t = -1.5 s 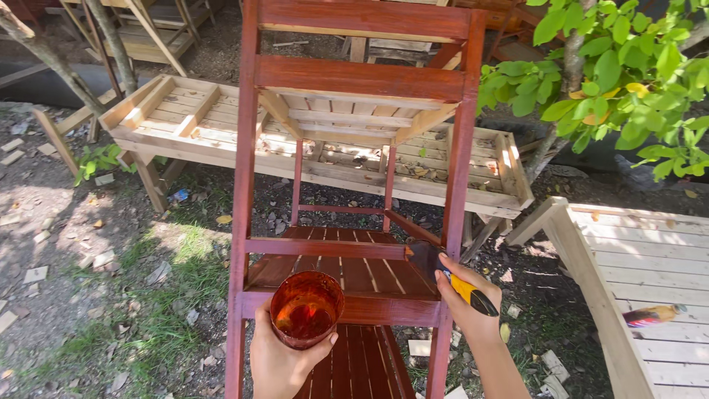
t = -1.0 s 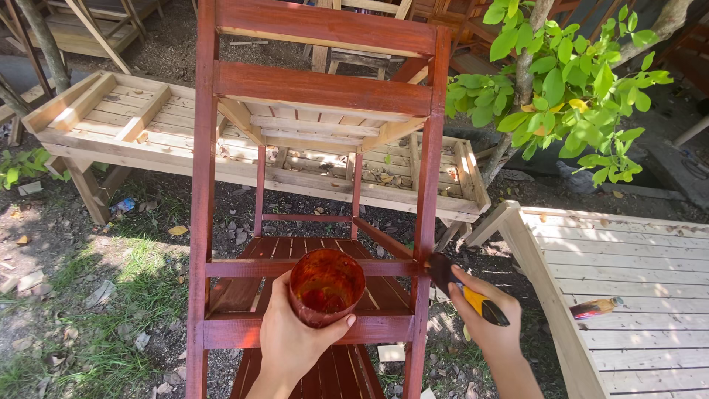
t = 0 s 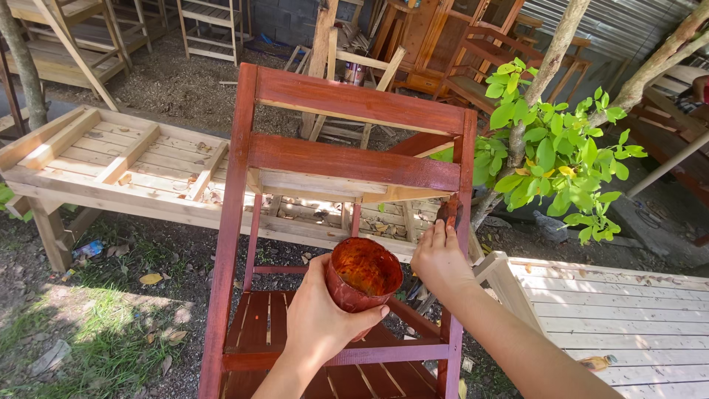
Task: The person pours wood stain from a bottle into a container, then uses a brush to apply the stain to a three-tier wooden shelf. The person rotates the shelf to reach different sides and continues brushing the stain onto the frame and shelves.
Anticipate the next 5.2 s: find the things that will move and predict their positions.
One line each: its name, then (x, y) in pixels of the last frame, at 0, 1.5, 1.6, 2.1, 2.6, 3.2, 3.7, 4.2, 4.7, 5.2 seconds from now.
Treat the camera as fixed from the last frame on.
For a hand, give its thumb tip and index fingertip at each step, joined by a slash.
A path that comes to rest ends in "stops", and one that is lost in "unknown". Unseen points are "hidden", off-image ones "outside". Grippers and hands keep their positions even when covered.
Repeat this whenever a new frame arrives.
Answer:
red-stained plastic cup: (363, 274) (365, 274) (365, 276) (363, 286) (358, 338) (366, 354) (357, 390) outside outside outside
yellow and black paintbrush: (445, 225) (429, 280) (430, 288) (430, 276) outside outside (443, 394) (461, 390) outside (327, 366)
left hand: (385, 310)/(338, 253) (388, 307)/(336, 255) (388, 309)/(336, 256) (386, 323)/(333, 267) (381, 381)/(332, 315) outside/(340, 331) outside/(332, 366) outside/(313, 371) outside outside
right hand: (429, 251)/(430, 230) (420, 295)/(432, 281) (422, 302)/(440, 287) (434, 288)/(440, 288) outside outside/(421, 393) outside/(425, 383) (445, 398)/(441, 379) outside/(459, 385) (319, 356)/(318, 345)

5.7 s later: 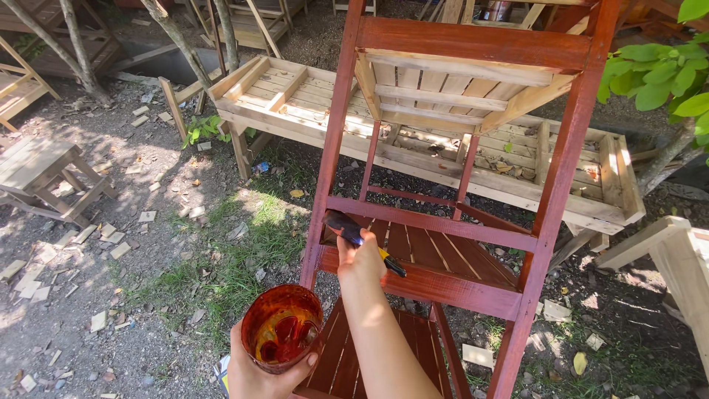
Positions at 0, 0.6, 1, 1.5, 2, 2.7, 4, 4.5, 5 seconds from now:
red-stained plastic cup: (281, 328) (270, 314) (269, 307) (277, 305) (285, 304) (259, 318) (259, 347) (250, 358) (252, 367)
yellow and black paintbrush: (361, 242) (363, 249) (362, 244) (364, 245) (365, 237) (363, 240) (336, 310) (332, 315) (323, 380)
left hand: (311, 354)/(260, 312) (302, 337)/(250, 301) (300, 331)/(251, 293) (308, 330)/(259, 291) (314, 330)/(267, 291) (291, 339)/(240, 310) (287, 371)/(239, 337) (278, 382)/(233, 349) (279, 390)/(237, 357)
right hand: (367, 220)/(362, 226) (370, 230)/(363, 239) (361, 228)/(361, 238) (359, 223)/(362, 227) (363, 217)/(363, 224) (352, 230)/(355, 223) (323, 307)/(324, 292) (319, 309)/(323, 293) (307, 369)/(310, 355)

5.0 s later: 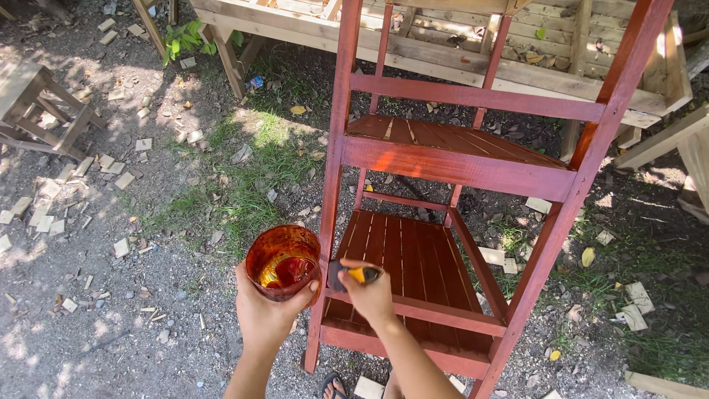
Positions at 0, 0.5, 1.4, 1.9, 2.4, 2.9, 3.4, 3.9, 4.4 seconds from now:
red-stained plastic cup: (284, 263) (281, 271) (275, 263) (272, 266) (271, 274) (285, 281) (303, 295) (338, 299) (345, 292)
yellow and black paintbrush: (354, 275) (361, 277) (366, 209) (356, 277) (380, 265) (406, 273) (396, 276) (471, 291) (523, 298)
left hand: (315, 282)/(266, 255) (313, 292)/(262, 263) (309, 282)/(252, 253) (305, 286)/(253, 257) (304, 297)/(249, 267) (314, 307)/(263, 272) (324, 326)/(279, 284) (360, 332)/(319, 286) (369, 321)/(325, 279)
right hand: (337, 265)/(338, 254) (352, 266)/(356, 261) (355, 205)/(351, 190) (344, 276)/(337, 260) (368, 255)/(370, 247) (395, 264)/(399, 270) (388, 271)/(392, 272) (461, 284)/(472, 290) (505, 294)/(518, 296)

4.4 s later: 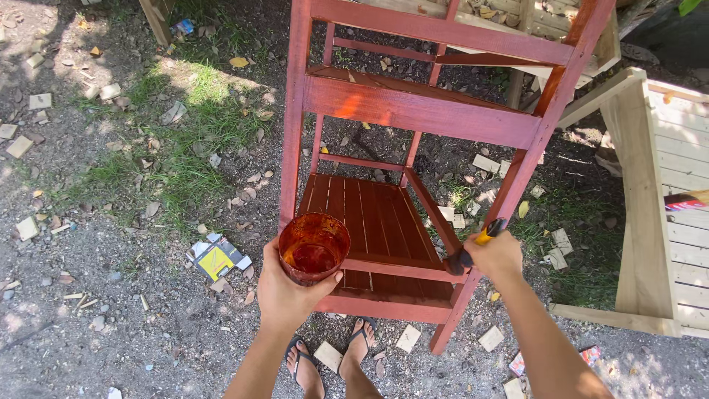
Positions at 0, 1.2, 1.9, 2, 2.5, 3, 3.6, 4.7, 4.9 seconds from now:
red-stained plastic cup: (312, 248) (401, 217) (409, 208) (411, 208) (411, 210) (409, 220) (331, 216) (252, 303) (254, 302)
yellow and black paintbrush: (477, 244) (457, 272) (506, 195) (508, 207) (492, 246) (482, 268) (376, 244) (326, 281) (354, 273)
left hand: (339, 275)/(289, 237) (419, 251)/(373, 197) (419, 246)/(386, 185) (422, 247)/(387, 184) (422, 247)/(387, 186) (418, 257)/(384, 198) (347, 249)/(308, 199) (286, 317)/(234, 297) (288, 317)/(232, 299)
right hand: (461, 241)/(472, 243) (461, 285)/(457, 268) (504, 220)/(502, 204) (505, 221)/(501, 202) (479, 266)/(483, 253) (473, 275)/(471, 265) (356, 248)/(356, 241) (322, 285)/(314, 266) (343, 277)/(341, 255)

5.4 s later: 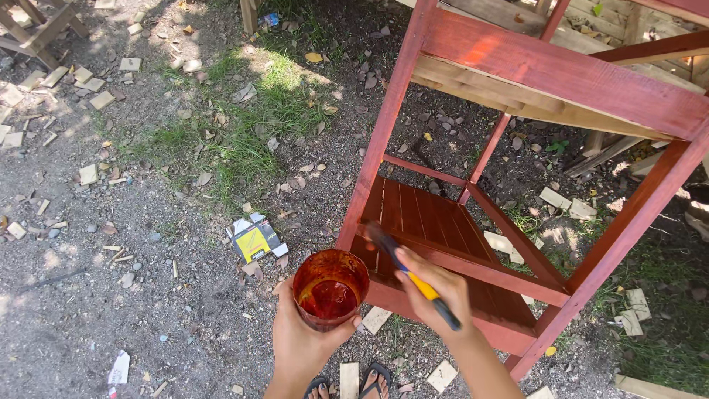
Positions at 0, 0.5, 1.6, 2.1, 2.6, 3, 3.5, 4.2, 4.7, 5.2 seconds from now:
red-stained plastic cup: (330, 289) (330, 304) (398, 326) (426, 323) (456, 335) (436, 342) (420, 351) (402, 349) (417, 344) (402, 340)
yellow and black paintbrush: (413, 276) (393, 278) (431, 278) (593, 347) (600, 358) (591, 374) (549, 372) (523, 315) (558, 329) (555, 325)
left hand: (359, 317)/(308, 272) (358, 334)/(309, 286) (431, 359)/(377, 310) (460, 357)/(404, 314) (489, 374)/(435, 323) (468, 377)/(415, 323) (453, 383)/(397, 332) (434, 381)/(380, 335) (449, 378)/(390, 326) (432, 371)/(376, 326)
right hand: (400, 278)/(400, 253) (388, 277)/(383, 255) (422, 282)/(429, 259) (579, 340)/(591, 320) (585, 350)/(596, 334) (577, 370)/(591, 350) (539, 371)/(541, 346) (515, 326)/(507, 306) (539, 334)/(533, 313) (535, 329)/(529, 305)

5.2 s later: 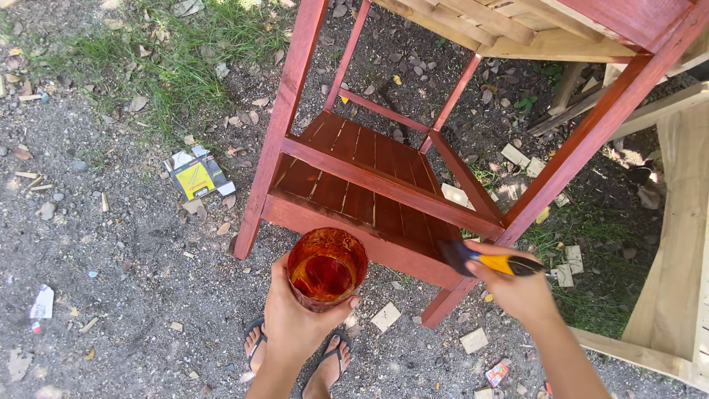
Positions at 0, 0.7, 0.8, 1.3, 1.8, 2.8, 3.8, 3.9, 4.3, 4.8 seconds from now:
red-stained plastic cup: (327, 268) (284, 259) (281, 258) (296, 257) (277, 251) (242, 252) (234, 254) (237, 255) (249, 259) (311, 258)
yellow and black paintbrush: (487, 262) (458, 237) (452, 236) (424, 231) (423, 231) (304, 195) (330, 186) (326, 194) (295, 203) (444, 270)
left hand: (354, 299)/(300, 253) (316, 287)/(258, 252) (313, 285)/(254, 247) (325, 286)/(268, 246) (314, 273)/(255, 243) (281, 270)/(219, 243) (271, 275)/(207, 243) (272, 277)/(211, 246) (285, 280)/(220, 248) (335, 292)/(286, 243)
right hand: (467, 266)/(465, 243) (437, 247)/(430, 224) (432, 246)/(424, 223) (407, 244)/(398, 225) (403, 243)/(392, 222) (296, 209)/(284, 193) (309, 184)/(316, 168) (310, 186)/(319, 172) (288, 206)/(272, 196) (457, 278)/(443, 254)

